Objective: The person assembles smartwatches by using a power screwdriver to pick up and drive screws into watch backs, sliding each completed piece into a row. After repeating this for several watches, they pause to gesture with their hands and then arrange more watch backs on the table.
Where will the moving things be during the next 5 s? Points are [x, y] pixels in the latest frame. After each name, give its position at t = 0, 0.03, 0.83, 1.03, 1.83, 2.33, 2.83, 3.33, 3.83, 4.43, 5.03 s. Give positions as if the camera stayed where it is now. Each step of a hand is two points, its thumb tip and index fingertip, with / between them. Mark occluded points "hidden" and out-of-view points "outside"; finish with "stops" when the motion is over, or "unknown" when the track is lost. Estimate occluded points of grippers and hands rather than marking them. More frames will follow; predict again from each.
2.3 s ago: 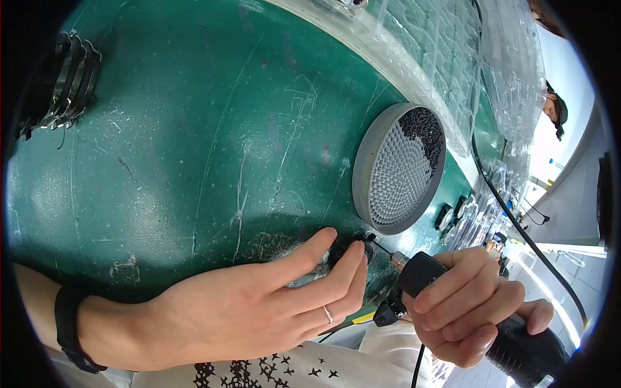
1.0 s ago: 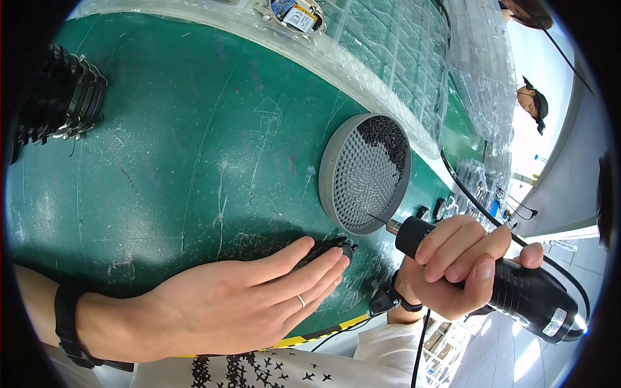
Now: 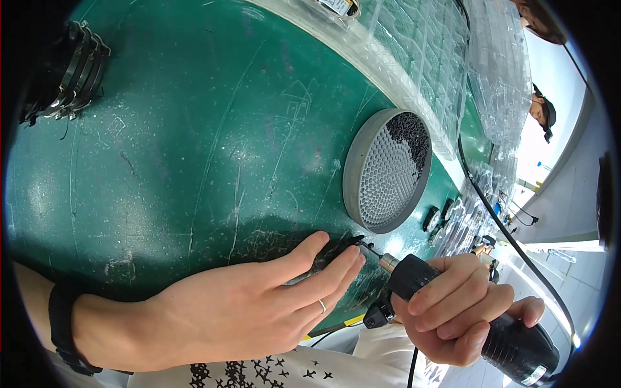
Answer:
black electric screwdriver: [466, 312] [465, 312] [453, 305] [455, 305] [499, 288] [494, 276] [497, 275] [500, 289] [471, 310] [474, 335] [450, 361]
black smartwatch body: [344, 252] [344, 252] [348, 254] [346, 255] [319, 261] [324, 257] [326, 260] [341, 247] [346, 248] stops
left hand: [300, 314]/[330, 276] [301, 314]/[330, 276] [292, 307]/[320, 270] [296, 307]/[326, 270] [293, 316]/[310, 283] [290, 312]/[303, 279] [289, 311]/[316, 277] [293, 311]/[324, 274] [293, 312]/[315, 277] [312, 293]/[318, 277] [307, 291]/[298, 285]
right hand: [486, 335]/[537, 302] [486, 335]/[537, 302] [490, 327]/[441, 339] [512, 336]/[470, 342] [520, 302]/[570, 266] [503, 278]/[565, 240] [508, 274]/[563, 239] [517, 300]/[560, 265] [493, 337]/[552, 296] [498, 363]/[549, 317] outside/[531, 346]

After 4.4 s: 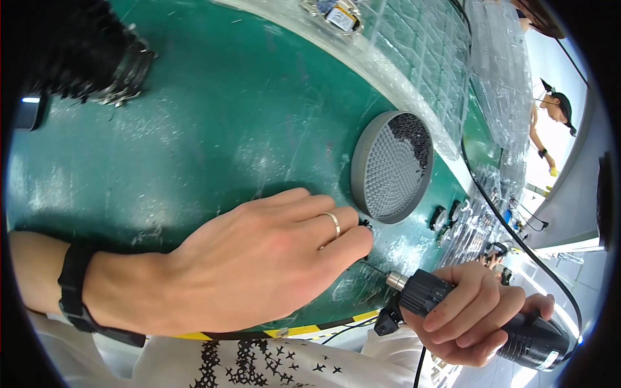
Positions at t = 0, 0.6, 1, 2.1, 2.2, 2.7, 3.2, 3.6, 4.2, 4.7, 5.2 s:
black electric screwdriver: [475, 317] [453, 342] [453, 343] [480, 305] [481, 295] [476, 289] [469, 289] [467, 289] [465, 270] [456, 273] [502, 294]
left hand: [323, 278]/[329, 261] [319, 276]/[311, 269] [314, 275]/[312, 270] [308, 277]/[334, 256] [307, 273]/[343, 250] [301, 271]/[343, 246] [301, 273]/[342, 247] [303, 274]/[345, 247] [317, 269]/[350, 242] [315, 271]/[349, 243] [309, 271]/[349, 243]
right hand: [501, 345]/[550, 300] [465, 376]/[533, 327] [453, 379]/[450, 380] [499, 323]/[559, 284] [500, 308]/[558, 269] [502, 304]/[555, 263] [499, 308]/[553, 269] [496, 309]/[553, 270] [493, 298]/[539, 262] [489, 297]/[532, 269] [525, 304]/[567, 271]

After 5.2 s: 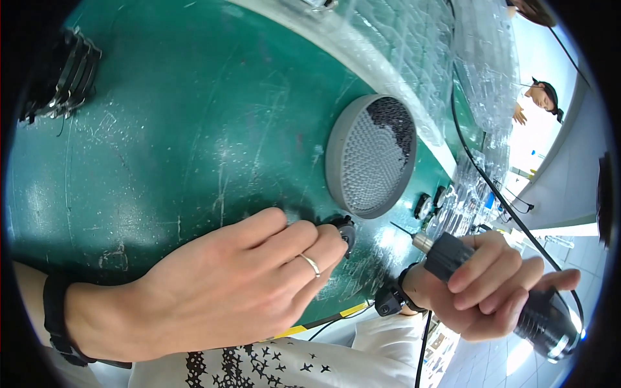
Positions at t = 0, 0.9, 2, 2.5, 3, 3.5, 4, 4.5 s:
black electric screwdriver: [497, 291] [485, 263] [475, 301] [469, 298] [471, 303] [487, 294] [484, 302] [469, 311]
black smartwatch body: [341, 234] [337, 237] [334, 237] [332, 237] [335, 241] [335, 253] [333, 255] [335, 245]
left hand: [285, 274]/[326, 240] [280, 274]/[320, 244] [289, 276]/[314, 249] [291, 279]/[325, 254] [287, 279]/[315, 255] [290, 247]/[338, 206] [282, 282]/[330, 248] [290, 288]/[319, 265]
right hand: [522, 302]/[566, 266] [491, 265]/[555, 222] [494, 318]/[552, 268] [491, 315]/[549, 265] [493, 321]/[545, 275] [507, 308]/[558, 261] [505, 317]/[558, 270] [484, 335]/[543, 284]

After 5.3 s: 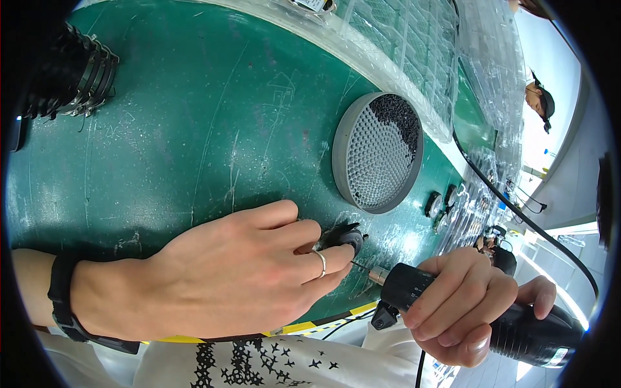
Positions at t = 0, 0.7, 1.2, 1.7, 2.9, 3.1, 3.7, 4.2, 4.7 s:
black electric screwdriver: [473, 313] [470, 310] [472, 309] [475, 311] [491, 347] [496, 343] [528, 303] [499, 304] [491, 296]
left hand: [298, 283]/[326, 266] [295, 284]/[322, 265] [297, 288]/[326, 267] [295, 285]/[319, 269] [312, 291]/[308, 280] [309, 290]/[305, 278] [316, 281]/[323, 251] [286, 270]/[331, 248] [291, 273]/[328, 248]
right hand: [474, 349]/[544, 295] [474, 344]/[544, 293] [475, 344]/[536, 297] [482, 346]/[542, 299] [420, 367]/[506, 318] [434, 368]/[513, 304] [511, 317]/[568, 267] [472, 310]/[545, 279] [460, 302]/[542, 272]

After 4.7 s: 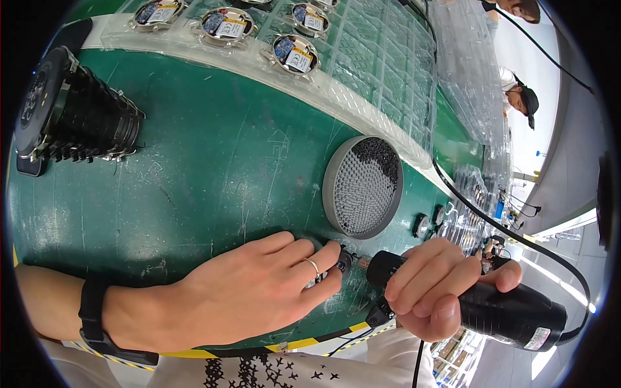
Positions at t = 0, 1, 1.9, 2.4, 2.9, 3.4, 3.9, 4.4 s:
black electric screwdriver: [464, 298] [425, 284] [469, 265] [295, 338] [280, 319] [291, 318] [296, 319] [292, 292]
black smartwatch body: [337, 262] [339, 256] [319, 256] hidden hidden hidden hidden hidden
left hand: [294, 292]/[324, 270] [308, 295]/[326, 273] [270, 272]/[312, 265] [286, 301]/[327, 261] [281, 304]/[316, 262] [285, 301]/[323, 262] [301, 320]/[341, 271] [297, 293]/[337, 260]
right hand: [436, 305]/[514, 273] [428, 320]/[518, 266] [421, 309]/[452, 259] [324, 367]/[280, 356] [304, 355]/[263, 323] [317, 362]/[266, 311] [323, 361]/[274, 299] [304, 339]/[272, 289]

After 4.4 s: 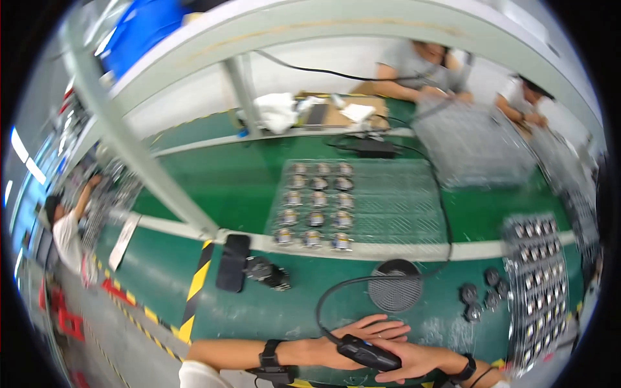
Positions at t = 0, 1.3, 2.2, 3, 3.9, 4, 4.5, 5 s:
black electric screwdriver: [370, 353] [407, 339] [386, 340] [387, 336] stops
stack of black watch backs: [260, 270] [260, 270] [266, 273] [271, 276] [315, 298] [315, 298] [317, 295] [315, 284]
left hand: [378, 359]/[404, 335] [360, 372]/[383, 348] [261, 291]/[281, 261] [266, 287]/[277, 265] [309, 307]/[327, 290] [309, 306]/[327, 290] [307, 321]/[322, 310] [312, 308]/[324, 298]
right hand: [375, 384]/[359, 354] [397, 376]/[379, 339] [386, 370]/[376, 340] [387, 369]/[379, 341] [381, 365]/[376, 341] stops

